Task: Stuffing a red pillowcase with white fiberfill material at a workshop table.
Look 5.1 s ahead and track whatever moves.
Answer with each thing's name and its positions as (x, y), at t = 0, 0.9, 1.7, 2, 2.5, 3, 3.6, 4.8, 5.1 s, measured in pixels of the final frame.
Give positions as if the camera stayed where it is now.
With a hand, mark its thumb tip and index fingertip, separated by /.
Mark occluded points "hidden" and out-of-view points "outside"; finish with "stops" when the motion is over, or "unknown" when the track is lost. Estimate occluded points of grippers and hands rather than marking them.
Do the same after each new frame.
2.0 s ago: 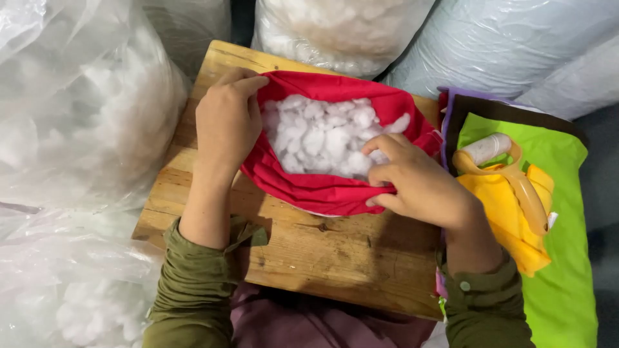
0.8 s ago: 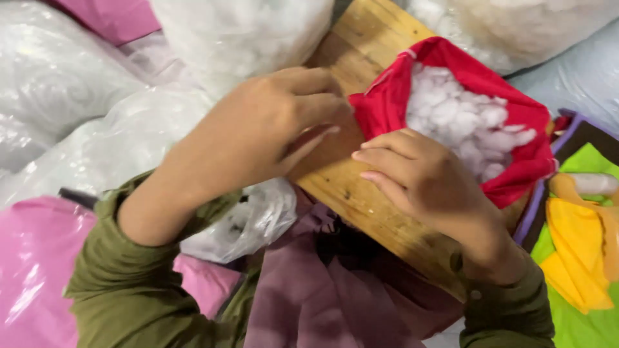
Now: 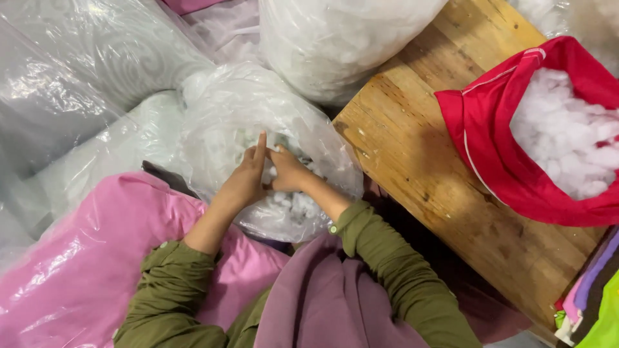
handful of white fiberfill: (271, 169) (361, 164) (588, 118) (594, 123) (561, 126) (595, 114) (604, 112) (606, 121) (549, 134)
left hand: (263, 195)/(261, 133) (383, 219)/(371, 115) (556, 104)/(592, 82) (576, 115)/(602, 94) (527, 108)/(549, 95) (588, 77)/outside (606, 71)/outside (593, 83)/outside (539, 139)/(568, 118)
right hand: (271, 188)/(260, 156) (350, 165)/(348, 114) (589, 148)/(618, 114) (618, 151)/outside (601, 161)/(597, 148) (611, 128)/outside outside outside (545, 165)/(544, 130)

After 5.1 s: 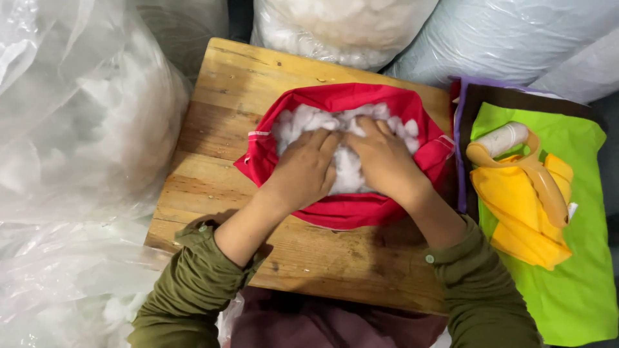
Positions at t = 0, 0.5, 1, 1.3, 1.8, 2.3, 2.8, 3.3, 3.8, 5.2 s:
red pillowcase: (345, 157) (345, 157) (345, 157) (345, 157) (345, 157) (345, 157) (365, 147) (363, 148) (370, 157) (375, 196)
left hand: (331, 166)/(342, 136) (317, 160)/(317, 152) (315, 142)/(330, 138) (329, 173)/(329, 135) (331, 168)/(340, 136) (343, 153)/(346, 134) (298, 127)/(288, 133) (298, 108)/(297, 128) (296, 128)/(300, 121) (333, 118)/(345, 135)
right hand: (368, 171)/(347, 142) (412, 151)/(400, 140) (372, 150)/(364, 140) (355, 193)/(347, 178) (373, 147)/(360, 133) (364, 164)/(356, 153) (451, 126)/(450, 104) (457, 126)/(450, 132) (450, 124)/(451, 117) (394, 152)/(387, 124)

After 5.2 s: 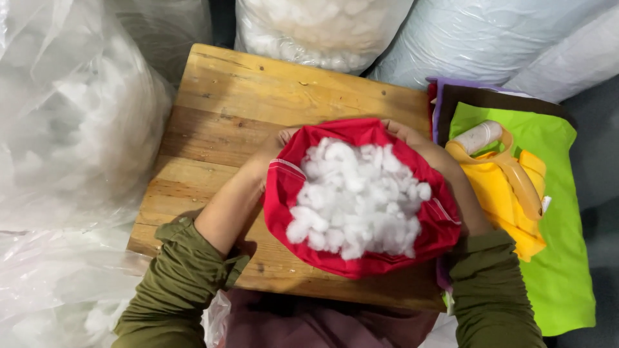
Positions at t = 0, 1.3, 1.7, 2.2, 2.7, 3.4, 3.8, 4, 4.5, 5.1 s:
red pillowcase: (360, 196) (357, 216) (362, 218) (379, 222) (394, 113) (325, 173) (308, 172) (313, 167) (321, 170) (322, 172)
left hand: (314, 121)/(328, 137) (281, 224)/(283, 222) (273, 217)/(290, 203) (127, 142)/(150, 142) (83, 156)/(146, 211) (345, 176)/(361, 117) (288, 103)/(277, 62) (297, 104)/(291, 67) (309, 104)/(296, 67) (307, 109)/(290, 68)
right hand: (376, 152)/(369, 126) (433, 243)/(435, 247) (456, 259)/(447, 212) outside/(568, 198) outside (401, 100)/(391, 58) (320, 85)/(320, 50) (318, 89)/(315, 61) (349, 94)/(356, 76) (350, 86)/(351, 73)

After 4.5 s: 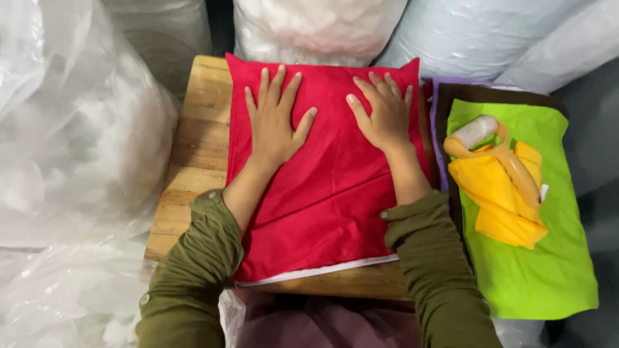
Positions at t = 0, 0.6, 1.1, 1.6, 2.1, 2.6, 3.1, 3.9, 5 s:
red pillowcase: (327, 172) (328, 174) (329, 164) (327, 173) (326, 175) (323, 179) (319, 169) (498, 145) (328, 179)
left hand: (313, 110)/(299, 75) (311, 115)/(293, 76) (324, 120)/(316, 83) (299, 106)/(274, 64) (323, 136)/(318, 97) (316, 106)/(291, 69) (277, 92)/(238, 62) (312, 115)/(328, 96) (332, 137)/(330, 96)
right hand: (350, 98)/(355, 79) (351, 90)/(351, 77) (328, 104)/(331, 80) (359, 98)/(372, 69) (357, 93)/(366, 60) (340, 97)/(358, 65) (381, 79)/(390, 62) (493, 160)/(544, 171) (337, 129)/(340, 99)

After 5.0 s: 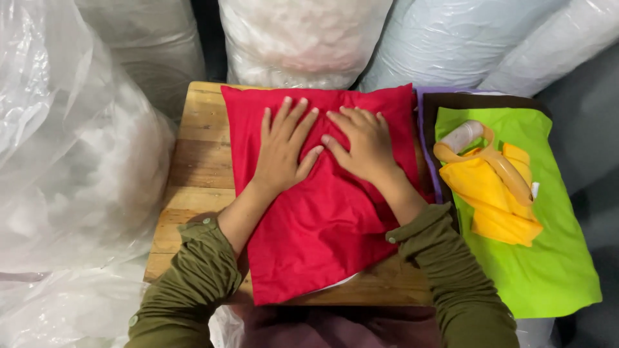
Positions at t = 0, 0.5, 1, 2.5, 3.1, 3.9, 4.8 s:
red pillowcase: (321, 189) (322, 183) (322, 182) (318, 180) (312, 180) (311, 174) (339, 129)
left hand: (321, 148)/(317, 110) (289, 124)/(263, 88) (280, 113)/(234, 83) (307, 146)/(287, 102) (309, 143)/(275, 93) (342, 270)/(340, 232) (241, 115)/(252, 105)
right hand: (327, 141)/(328, 112) (352, 116)/(358, 95) (375, 96)/(396, 70) (344, 122)/(350, 93) (342, 114)/(356, 86) (341, 238)/(341, 236) (468, 135)/(435, 117)

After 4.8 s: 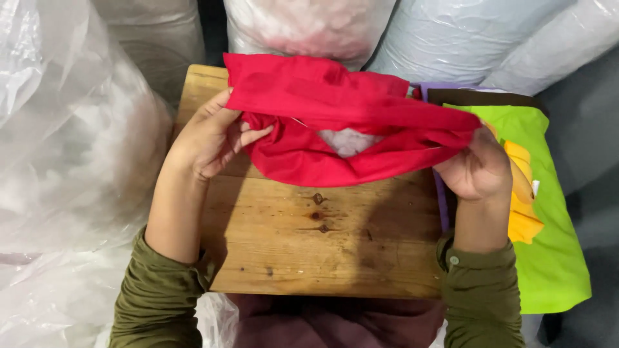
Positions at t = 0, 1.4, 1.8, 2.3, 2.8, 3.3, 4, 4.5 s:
red pillowcase: (343, 121) (327, 146) (343, 136) (326, 122) (338, 136) (337, 155) (320, 170) (329, 205)
left hand: (244, 101)/(255, 91) (196, 117)/(230, 99) (214, 106)/(228, 99) (211, 131)/(143, 47) (224, 129)/(211, 69) (269, 160)/(280, 108) (330, 188)/(331, 180) (307, 237)/(332, 208)
right hand: (474, 131)/(442, 112) (412, 139)/(427, 108) (487, 90)/(480, 90) (466, 92)/(452, 81) (460, 98)/(437, 91) (431, 109)/(428, 98) (329, 188)/(328, 178) (363, 180)/(368, 135)

